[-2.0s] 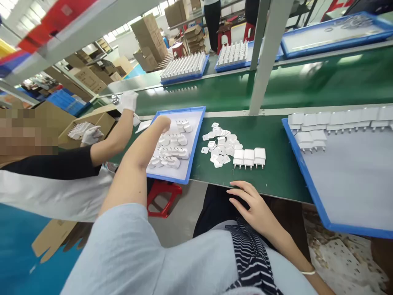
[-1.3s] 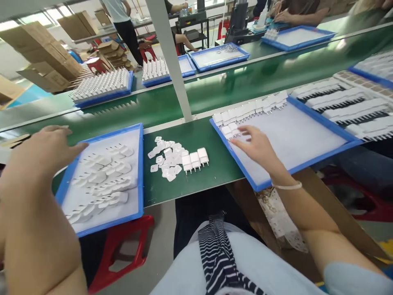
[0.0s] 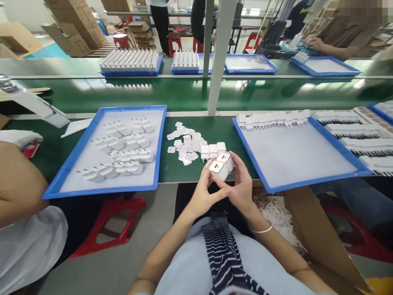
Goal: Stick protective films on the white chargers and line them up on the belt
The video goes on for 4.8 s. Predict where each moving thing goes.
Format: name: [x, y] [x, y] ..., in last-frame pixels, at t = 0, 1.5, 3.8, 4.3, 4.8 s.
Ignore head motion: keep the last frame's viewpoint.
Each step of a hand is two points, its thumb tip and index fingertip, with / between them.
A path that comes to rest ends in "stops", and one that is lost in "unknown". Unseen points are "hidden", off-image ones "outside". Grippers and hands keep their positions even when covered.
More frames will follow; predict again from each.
pair of white chargers: [222, 166] [208, 241] [130, 194] [136, 201] [176, 208]
left hand: [230, 190]/[217, 160] [217, 260]/[218, 237] [126, 189]/[128, 187] [131, 193]/[134, 192] [186, 207]/[180, 201]
right hand: [217, 177]/[229, 153] [215, 232]/[215, 234] unknown

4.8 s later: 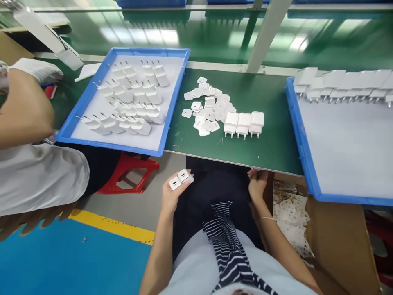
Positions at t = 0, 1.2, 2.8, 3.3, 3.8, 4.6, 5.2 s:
pair of white chargers: [180, 179] [180, 193] [201, 198] [197, 181] [203, 181] [196, 181] [203, 184]
small white protective film: hidden [185, 191] [208, 197] [203, 176] [210, 177] [201, 176] [208, 177]
small white protective film: hidden hidden hidden hidden hidden [218, 139] [199, 192]
left hand: [190, 181]/[185, 172] [189, 195]/[188, 182] [213, 208]/[214, 189] [208, 189]/[202, 165] [215, 190]/[210, 169] [206, 186]/[202, 169] [211, 185]/[207, 169]

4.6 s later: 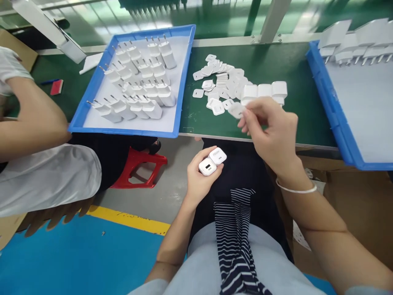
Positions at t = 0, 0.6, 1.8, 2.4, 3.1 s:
pair of white chargers: [212, 161] [222, 162] [222, 162] [220, 162] [202, 154]
small white protective film: [217, 156] [227, 154] [227, 155] [226, 158] [208, 148]
small white protective film: [236, 110] [219, 168] [219, 168] [213, 167] [196, 160]
left hand: [223, 166]/[217, 149] [230, 162]/[225, 146] [226, 162]/[230, 149] [233, 167]/[229, 151] [202, 153]/[205, 135]
right hand: [242, 114]/[238, 119] [225, 167]/[227, 175] [220, 163]/[226, 173] [225, 167]/[232, 181] [208, 175]/[221, 182]

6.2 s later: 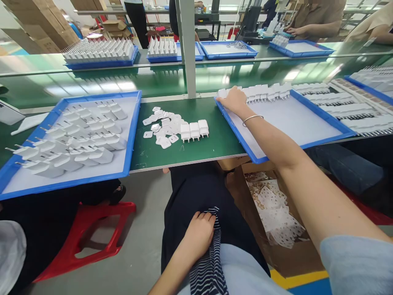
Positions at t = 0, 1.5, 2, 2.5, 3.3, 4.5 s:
pair of white chargers: hidden [194, 205] [159, 203] [164, 209] [160, 206] [177, 201]
small white protective film: hidden hidden hidden hidden [175, 163] [201, 184]
small white protective film: hidden hidden hidden hidden [168, 167] [189, 187]
left hand: [210, 227]/[217, 220] [210, 232]/[214, 196] [179, 205]/[170, 187] [183, 210]/[177, 194] [185, 212]/[177, 188] [193, 212]/[191, 190]

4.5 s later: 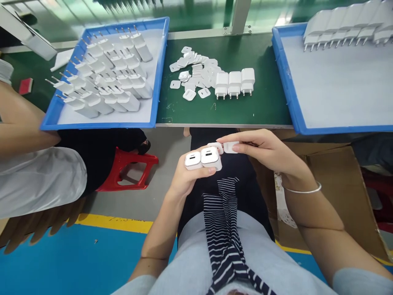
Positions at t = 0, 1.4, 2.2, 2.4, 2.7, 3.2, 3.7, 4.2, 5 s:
pair of white chargers: [203, 158] [206, 158] [211, 162] [211, 162] [212, 163] [213, 164] [212, 163] [210, 162] [213, 168]
small white protective film: [232, 147] [221, 142] [219, 156] [219, 157] [219, 158] [219, 159] [218, 158] [216, 157] [222, 165]
left hand: [218, 173]/[216, 152] [221, 171]/[218, 151] [220, 165]/[219, 147] [219, 165]/[220, 148] [220, 166]/[220, 149] [222, 167]/[220, 151] [222, 167]/[220, 151] [220, 166]/[219, 152] [228, 175]/[225, 155]
right hand: [230, 148]/[217, 142] [222, 141]/[221, 146] [222, 153]/[215, 150] [221, 154]/[215, 151] [219, 155]/[217, 154] [222, 158]/[222, 148] [222, 157]/[221, 148] [220, 156]/[221, 150] [227, 146]/[226, 142]

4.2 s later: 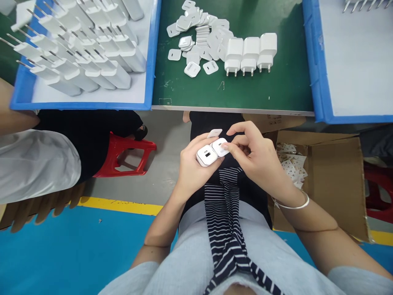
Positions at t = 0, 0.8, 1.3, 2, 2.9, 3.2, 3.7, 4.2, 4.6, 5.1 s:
pair of white chargers: [213, 152] [218, 159] [215, 156] [209, 160] [211, 161] [212, 160] [213, 160] [215, 156] [212, 154] [211, 155]
small white protective film: [221, 147] [228, 156] [223, 151] hidden hidden hidden hidden hidden hidden hidden
small white protective film: [215, 133] [225, 136] [235, 133] [217, 157] [215, 160] [216, 160] [216, 160] [214, 158] [210, 156] [208, 157]
left hand: [224, 157]/[224, 141] [234, 167]/[234, 145] [228, 158]/[227, 141] [229, 159]/[226, 142] [229, 158]/[228, 144] [228, 158]/[229, 144] [226, 158]/[229, 145] [226, 157]/[228, 141] [223, 155]/[224, 142] [223, 155]/[223, 144]
right hand: [226, 146]/[228, 139] [239, 134]/[235, 130] [241, 132]/[242, 135] [224, 157]/[214, 152] [224, 157]/[208, 154] [225, 158]/[209, 155] [226, 159]/[211, 156] [222, 158]/[216, 150] [218, 156]/[215, 148] [216, 157]/[214, 150]

